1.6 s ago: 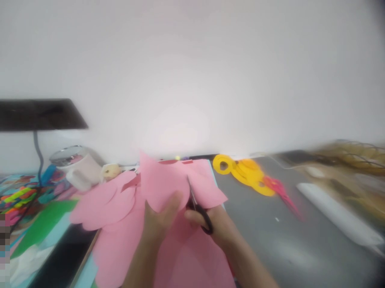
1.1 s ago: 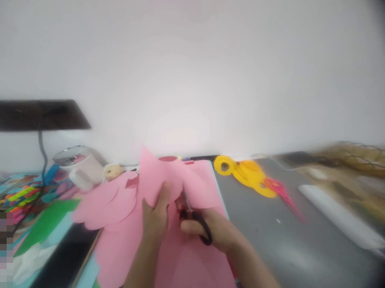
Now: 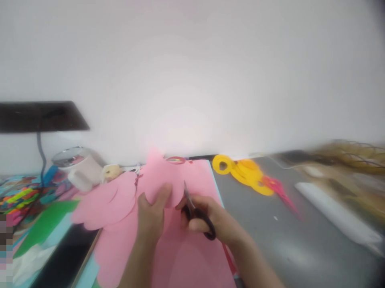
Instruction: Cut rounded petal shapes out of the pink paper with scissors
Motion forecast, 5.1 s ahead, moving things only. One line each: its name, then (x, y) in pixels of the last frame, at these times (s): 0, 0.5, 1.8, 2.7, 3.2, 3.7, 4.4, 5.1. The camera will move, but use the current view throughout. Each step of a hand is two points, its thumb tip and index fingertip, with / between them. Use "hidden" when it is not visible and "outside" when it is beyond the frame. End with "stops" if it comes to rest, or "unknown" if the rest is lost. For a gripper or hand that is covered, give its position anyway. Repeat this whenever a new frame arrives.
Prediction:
black-handled scissors: (192, 210) (195, 206) (194, 205) stops
left hand: (169, 184)/(165, 186) (174, 185)/(171, 195) (172, 185)/(166, 192) (173, 185)/(166, 192) (173, 185)/(170, 192) (173, 185)/(170, 194) (177, 186)/(173, 192) (176, 187)/(173, 196)
right hand: (185, 232)/(178, 213) (185, 218)/(186, 213) (181, 214)/(188, 213) (181, 213)/(186, 210) (181, 212)/(188, 213) (182, 214)/(190, 215) (180, 215)/(187, 210) (180, 213)/(188, 214)

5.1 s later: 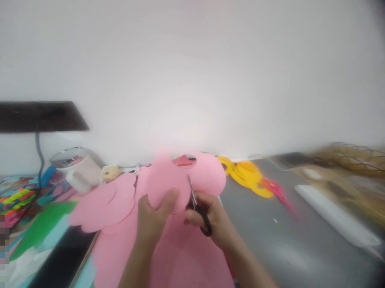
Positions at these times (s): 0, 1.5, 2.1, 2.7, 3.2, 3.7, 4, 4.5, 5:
left hand: (176, 189)/(173, 198) (175, 190)/(170, 210) (176, 188)/(172, 219) (175, 188)/(174, 222) (176, 189)/(174, 222) (177, 190)/(174, 223) (174, 187)/(175, 218) (181, 193)/(173, 224) (179, 191)/(171, 222)

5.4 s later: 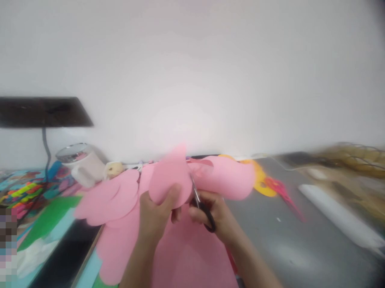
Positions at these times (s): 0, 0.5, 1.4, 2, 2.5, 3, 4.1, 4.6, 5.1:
left hand: (180, 186)/(175, 215) (182, 190)/(171, 221) (182, 190)/(171, 220) (183, 190)/(176, 219) (182, 191)/(173, 221) (182, 191)/(173, 219) (182, 191)/(171, 219) (181, 190)/(170, 221) (185, 189)/(178, 216)

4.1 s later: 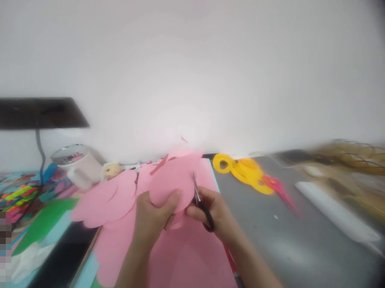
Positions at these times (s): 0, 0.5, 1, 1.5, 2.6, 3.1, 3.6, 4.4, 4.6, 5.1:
left hand: (180, 192)/(168, 220) (179, 190)/(167, 221) (183, 189)/(175, 216) (184, 189)/(174, 219) (182, 188)/(175, 220) (183, 192)/(169, 225) (182, 191)/(170, 223) (182, 192)/(174, 225) stops
right hand: (182, 213)/(195, 210) (184, 209)/(191, 209) (182, 211)/(188, 210) (182, 212)/(190, 207) (181, 209)/(189, 209) (182, 215)/(193, 209) (183, 211)/(191, 208) stops

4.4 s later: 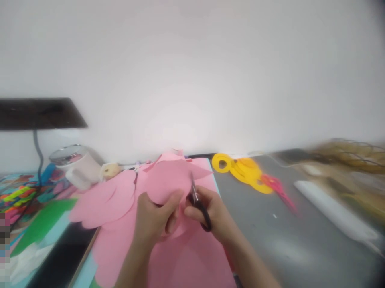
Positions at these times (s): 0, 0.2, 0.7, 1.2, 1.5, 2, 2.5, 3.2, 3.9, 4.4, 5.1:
left hand: (180, 192)/(172, 225) (182, 192)/(173, 227) (181, 192)/(173, 225) (179, 192)/(173, 221) (178, 191)/(169, 223) (182, 193)/(169, 227) (180, 192)/(168, 222) (179, 192)/(166, 221) (178, 191)/(167, 220) (180, 192)/(166, 221) (180, 191)/(168, 218)
right hand: (180, 214)/(188, 205) (179, 213)/(189, 206) (180, 212)/(188, 206) (183, 210)/(187, 205) (177, 216)/(186, 209) (179, 224)/(185, 205) (179, 217)/(191, 209) (180, 214)/(187, 208) (180, 211)/(186, 207) (179, 215)/(190, 208) (179, 214)/(192, 210)

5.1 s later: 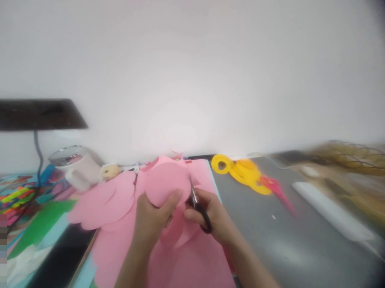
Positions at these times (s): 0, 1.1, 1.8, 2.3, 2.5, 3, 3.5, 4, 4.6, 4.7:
black-handled scissors: (196, 205) (197, 204) (197, 204) (198, 202) (198, 202) (198, 202) (198, 202) (199, 202) (207, 192) (206, 192)
left hand: (180, 192)/(168, 218) (179, 193)/(166, 222) (177, 190)/(167, 221) (178, 192)/(165, 220) (178, 192)/(164, 219) (178, 192)/(162, 217) (177, 190)/(160, 214) (175, 190)/(159, 213) (180, 188)/(176, 215) (181, 189)/(177, 216)
right hand: (179, 214)/(192, 210) (180, 214)/(193, 209) (179, 214)/(189, 210) (181, 213)/(193, 207) (181, 213)/(191, 207) (184, 210)/(188, 206) (183, 211)/(187, 206) (185, 211)/(187, 208) (188, 194)/(194, 187) (186, 197)/(194, 188)

